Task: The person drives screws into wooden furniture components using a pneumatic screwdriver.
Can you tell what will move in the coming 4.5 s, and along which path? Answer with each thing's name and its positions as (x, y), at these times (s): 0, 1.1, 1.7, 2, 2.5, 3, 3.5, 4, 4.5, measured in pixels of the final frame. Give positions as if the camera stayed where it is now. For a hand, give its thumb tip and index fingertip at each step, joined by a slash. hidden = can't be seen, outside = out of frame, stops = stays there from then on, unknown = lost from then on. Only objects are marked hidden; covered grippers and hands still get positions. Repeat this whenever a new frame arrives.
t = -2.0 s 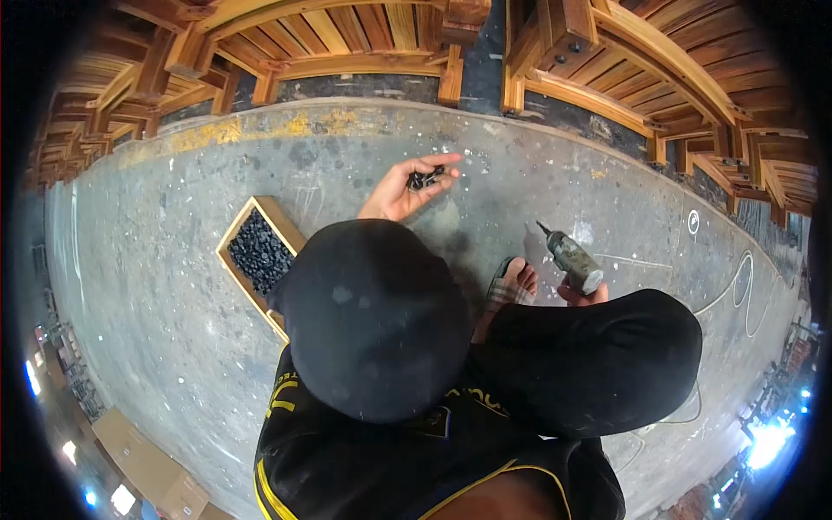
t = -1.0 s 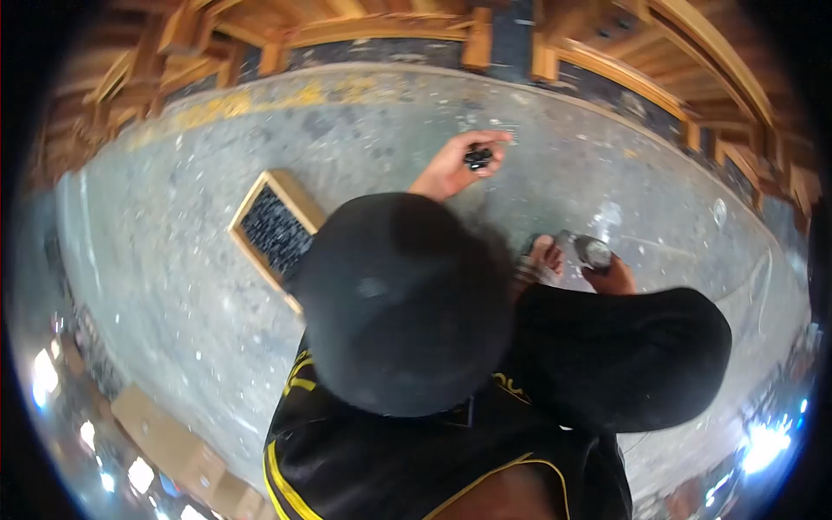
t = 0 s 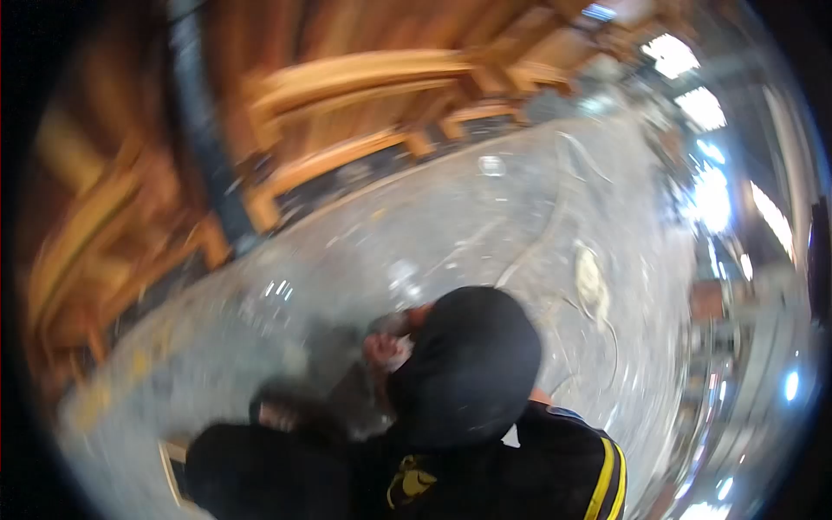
silver pneumatic screwdriver: hidden hidden hidden hidden hidden (443, 330) (653, 417) (737, 402) hidden
left hand: (249, 443)/(243, 444) (233, 413)/(234, 412) (229, 413)/(231, 411) (227, 412)/(231, 412) (220, 403)/(227, 402) (617, 211)/(591, 251) unknown

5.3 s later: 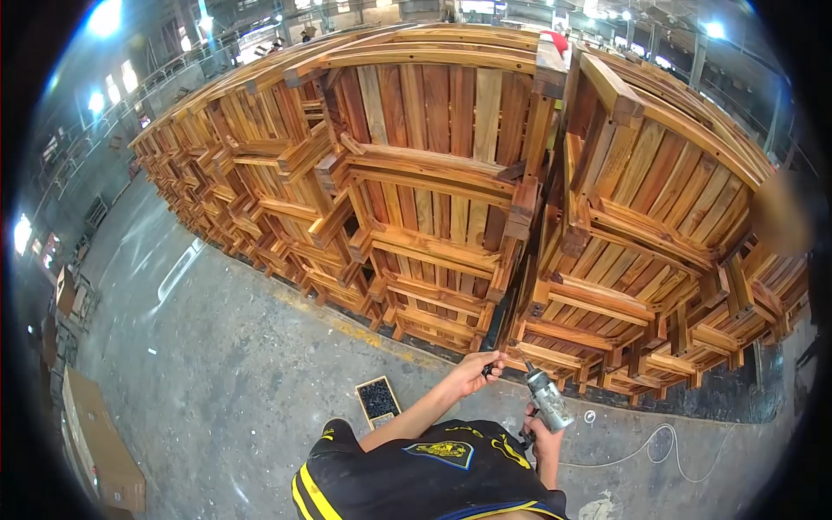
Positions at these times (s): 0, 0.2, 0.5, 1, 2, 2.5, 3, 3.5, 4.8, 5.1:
silver pneumatic screwdriver: (546, 398) (552, 403) (561, 415) (592, 432) (614, 443) (610, 447) (562, 420) (561, 402) (493, 498) (496, 508)
handful of black plastic feet: (489, 370) (501, 367) (529, 371) (581, 376) (614, 388) (615, 393) (560, 374) (473, 340) hidden hidden
left hand: (498, 352)/(505, 355) (513, 349)/(519, 355) (538, 338)/(539, 352) (603, 358)/(596, 372) (639, 368)/(633, 383) (639, 370)/(634, 386) (566, 342)/(565, 357) (475, 296)/(487, 300) (397, 423)/(401, 427) (398, 425)/(402, 428)
right hand: (528, 420)/(534, 406) (533, 424)/(540, 409) (540, 434)/(547, 419) (572, 444)/(588, 427) (594, 448)/(609, 435) (592, 453)/(605, 440) (544, 434)/(555, 424) (525, 422)/(533, 404) (483, 501)/(487, 499) (490, 512)/(493, 511)

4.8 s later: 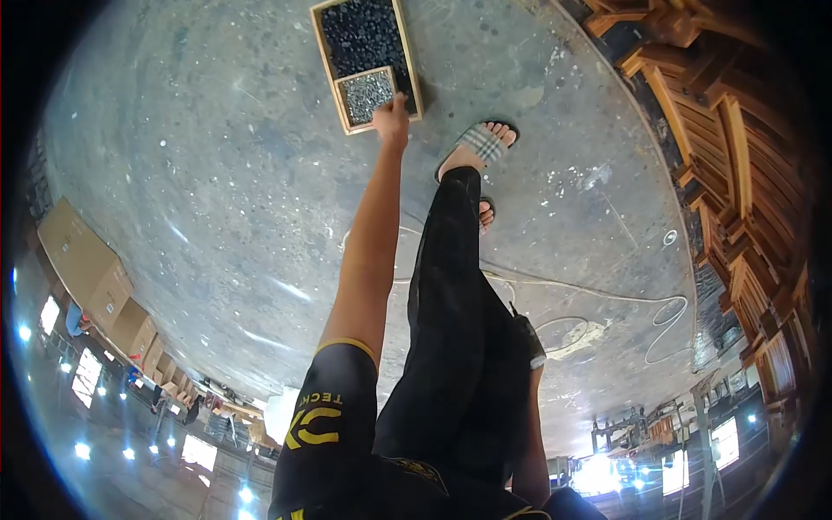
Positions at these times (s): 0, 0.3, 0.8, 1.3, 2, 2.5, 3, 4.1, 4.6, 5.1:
silver pneumatic screwdriver: (530, 343) (523, 348) (539, 378) (696, 509) hidden hidden hidden hidden hidden hidden
left hand: (399, 96)/(405, 106) (399, 103)/(406, 109) (575, 324)/(564, 367) unknown
right hand: (515, 342)/(520, 334) (512, 354)/(516, 348) (522, 396)/(533, 383) outside/(660, 519) unknown

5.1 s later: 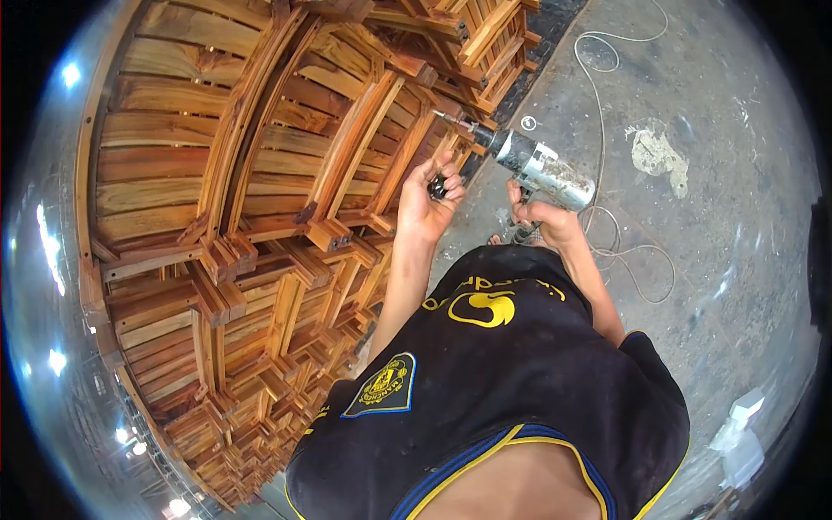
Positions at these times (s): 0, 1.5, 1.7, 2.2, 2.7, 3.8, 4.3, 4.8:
silver pneumatic screwdriver: (542, 170) (514, 198) (511, 196) (519, 142) (499, 122) stops
handful of black plastic feet: (437, 187) (409, 171) (420, 165) (460, 109) hidden hidden hidden hidden
black plastic foot: hidden hidden hidden (457, 109) (447, 93) (441, 89) stops
small silver screw: (443, 116) (423, 153) (432, 147) (474, 102) (466, 88) (461, 84) stops
left hand: (429, 156)/(450, 151) (404, 137)/(423, 148) (420, 133)/(435, 143) (463, 89)/(474, 100) (452, 87)/(462, 83) (451, 85)/(458, 80) (451, 100)/(459, 98) (449, 151)/(458, 153)
right hand: (527, 214)/(518, 180) (507, 229)/(499, 195) (507, 222)/(499, 197) (516, 162)/(514, 152) (494, 134)/(493, 127) (491, 128)/(490, 121) stops

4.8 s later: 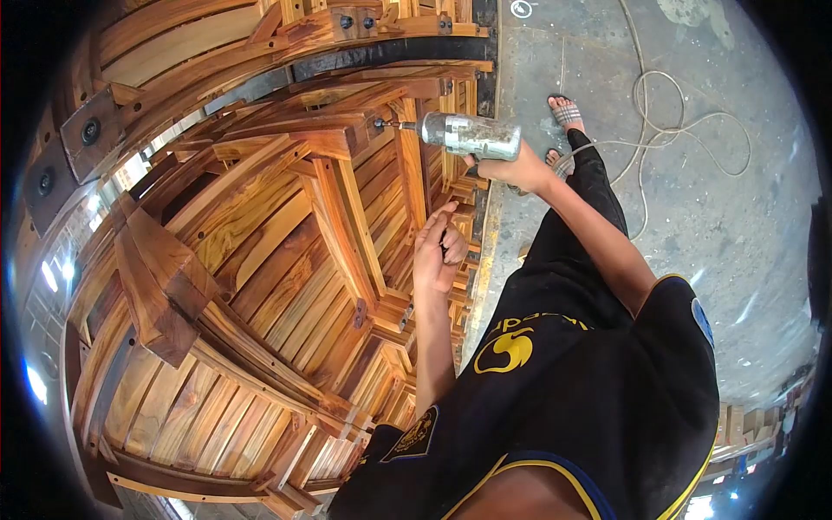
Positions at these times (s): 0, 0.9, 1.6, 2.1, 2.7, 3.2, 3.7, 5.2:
silver pneumatic screwdriver: (472, 135) (467, 131) (463, 127) (483, 144) (516, 189) (508, 198) (513, 217) (513, 193)
handful of black plastic feet: hidden (464, 254) (469, 273) (428, 239) (413, 243) (397, 248) (399, 244) (394, 229)
small silver screw: hidden hidden hidden hidden (395, 203) (372, 217) (373, 221) (391, 204)
left hand: (443, 215)/(455, 207) (462, 231)/(481, 235) (462, 246)/(479, 258) (412, 205)/(430, 203) (358, 194)/(391, 194) (347, 225)/(369, 203) (376, 230)/(392, 212) (374, 210)/(383, 193)
right hand: (475, 168)/(462, 141) (471, 161)/(461, 139) (469, 157)/(457, 136) (498, 181)/(476, 153) (530, 233)/(504, 205) (514, 242)/(493, 219) (519, 262)/(495, 240) (532, 239)/(504, 213)

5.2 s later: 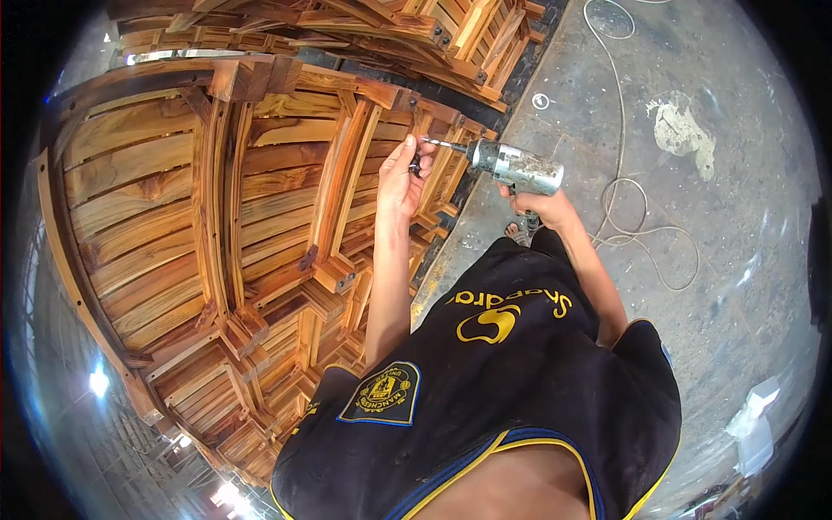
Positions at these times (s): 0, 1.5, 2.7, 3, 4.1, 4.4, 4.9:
silver pneumatic screwdriver: (516, 166) (499, 150) (476, 133) stops
handful of black plastic feet: (415, 165) (416, 144) (411, 132) hidden hidden (393, 182) (409, 218)
black plastic foot: hidden (427, 121) (421, 97) (430, 96) stops
small silver screw: (430, 140) (433, 126) (426, 104) (431, 103) hidden hidden hidden
left hand: (412, 143)/(422, 137) (415, 116)/(430, 125) (409, 109)/(421, 107) (390, 121)/(399, 116) (366, 111)/(348, 100) (385, 163)/(397, 155) (402, 197)/(412, 194)
right hand: (517, 204)/(504, 179) (503, 178)/(491, 152) (472, 155)/(470, 141) stops

